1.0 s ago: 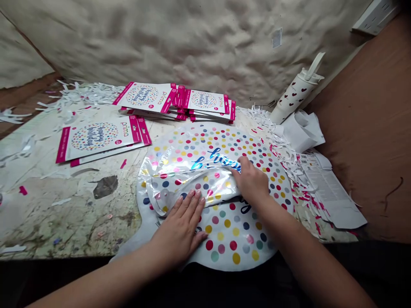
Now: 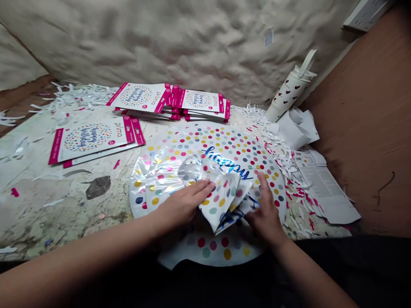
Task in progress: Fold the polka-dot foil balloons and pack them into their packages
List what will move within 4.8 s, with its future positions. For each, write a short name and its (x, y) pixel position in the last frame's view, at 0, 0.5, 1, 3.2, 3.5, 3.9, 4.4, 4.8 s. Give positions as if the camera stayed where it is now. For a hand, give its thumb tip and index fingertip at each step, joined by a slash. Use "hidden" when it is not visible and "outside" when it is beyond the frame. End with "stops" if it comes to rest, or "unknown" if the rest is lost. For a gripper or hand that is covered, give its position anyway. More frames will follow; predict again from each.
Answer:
polka-dot foil balloon: (225, 197) (224, 214) (211, 182) (247, 201) (263, 183) (252, 178) (251, 183) (247, 179)
pink and white balloon package: (328, 192) (328, 192) (328, 192) (214, 179) (208, 194) (201, 213) (201, 215) (208, 217)
left hand: (197, 204)/(212, 188) (203, 213)/(215, 211) (205, 183)/(201, 189) (203, 187)/(212, 175) unknown
right hand: (243, 205)/(259, 178) (238, 215)/(227, 212) (219, 179)/(215, 169) (256, 198)/(249, 192) (268, 181)/(267, 178) (258, 178)/(256, 176) (255, 184)/(253, 185) (249, 167)/(252, 166)

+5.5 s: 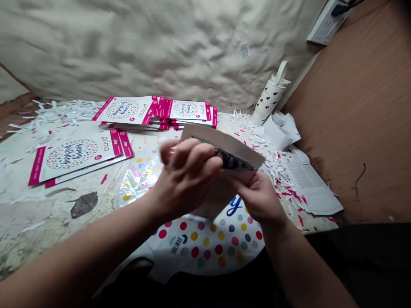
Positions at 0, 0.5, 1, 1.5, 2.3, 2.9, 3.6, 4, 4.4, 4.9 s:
pink and white balloon package: (218, 173) (212, 163) (204, 216) (203, 226) (206, 192) (188, 189) (175, 189) (180, 188) (184, 196) (196, 195)
left hand: (205, 173)/(209, 165) (204, 180)/(196, 143) (196, 206)/(194, 219) (199, 211)/(193, 235) (191, 208)/(187, 192) (188, 227)/(188, 227) (182, 206)/(187, 213) (180, 204)/(184, 214) (180, 203)/(184, 211) (193, 206)/(195, 208)
right hand: (233, 179)/(229, 162) (223, 180)/(231, 155) (215, 183)/(211, 185) (208, 203)/(202, 206) (222, 206)/(208, 187) (210, 219)/(205, 220) (202, 214)/(191, 206) (197, 218)/(189, 202) (209, 197)/(203, 199) (228, 201)/(234, 199)

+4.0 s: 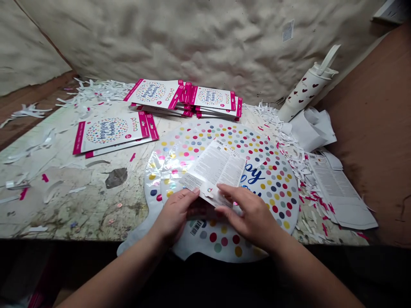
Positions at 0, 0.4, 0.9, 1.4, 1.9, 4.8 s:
pink and white balloon package: (215, 173) (220, 181) (228, 182) (227, 172) (110, 131) (108, 128)
polka-dot foil balloon: (232, 187) (232, 187) (232, 187) (232, 187) (232, 187) (234, 155)
left hand: (204, 190)/(207, 200) (205, 189)/(207, 197) (217, 193)/(217, 196) (168, 182)/(173, 155) (138, 149)/(143, 136) (184, 153)/(183, 163)
right hand: (222, 206)/(214, 189) (236, 187)/(230, 188) (251, 194)/(258, 194) (253, 176)/(263, 155) (242, 256)/(224, 230) (303, 146)/(291, 157)

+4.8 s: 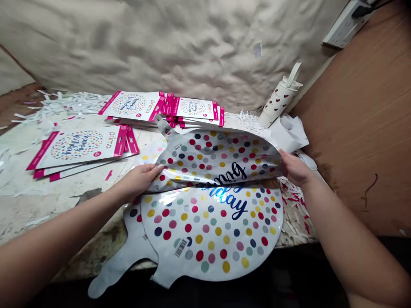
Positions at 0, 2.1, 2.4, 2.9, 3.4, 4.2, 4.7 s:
polka-dot foil balloon: (217, 167) (179, 164) (179, 162) (253, 104) (199, 194) (200, 199) (202, 201)
left hand: (166, 168)/(166, 178) (190, 232)/(192, 229) (140, 191)/(147, 192) (165, 208)/(171, 180) (154, 154)/(160, 167) (184, 152)/(180, 142) (180, 192)/(185, 182)
right hand: (281, 153)/(271, 163) (177, 201)/(162, 181) (168, 197)/(166, 188) (279, 117)/(277, 109) (227, 219)/(214, 217) (227, 219)/(222, 221) (226, 234)/(224, 232)

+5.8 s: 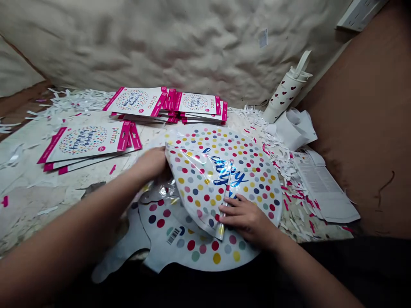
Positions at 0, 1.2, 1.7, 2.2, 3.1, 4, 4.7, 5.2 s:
polka-dot foil balloon: (202, 187) (205, 195) (197, 181) (192, 177) (218, 216) (216, 180) (212, 181) (215, 184)
pink and white balloon package: (328, 191) (328, 191) (328, 191) (328, 191) (328, 191) (328, 191) (331, 191) (349, 170)
right hand: (232, 222)/(220, 222) (236, 207)/(233, 183) (233, 180)/(234, 189) (221, 186)/(220, 171) (232, 224)/(219, 221) (230, 172)/(229, 155) (322, 184)/(325, 178) (365, 187)/(356, 177)

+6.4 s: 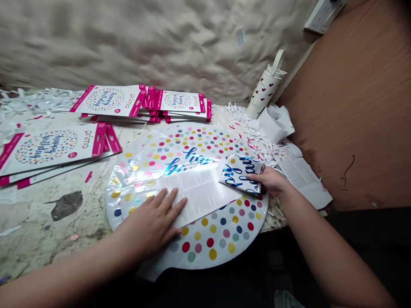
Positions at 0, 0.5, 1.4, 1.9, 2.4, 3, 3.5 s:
polka-dot foil balloon: (242, 175) (241, 176) (228, 188) (217, 160) hidden hidden hidden
pink and white balloon package: (196, 192) (193, 217) (200, 232) (219, 161) (202, 171) (202, 212) (205, 215)
left hand: (180, 224)/(185, 201) (215, 190)/(217, 189) (219, 191)/(220, 190) (192, 180)/(194, 147) (187, 180)/(184, 154) (193, 201)/(186, 226) (199, 204)/(195, 223)
right hand: (245, 175)/(245, 169) (246, 180)/(246, 175) (225, 178)/(222, 179) (235, 173)/(234, 159) (231, 173)/(235, 150) (197, 197)/(192, 202) (204, 201)/(201, 209)

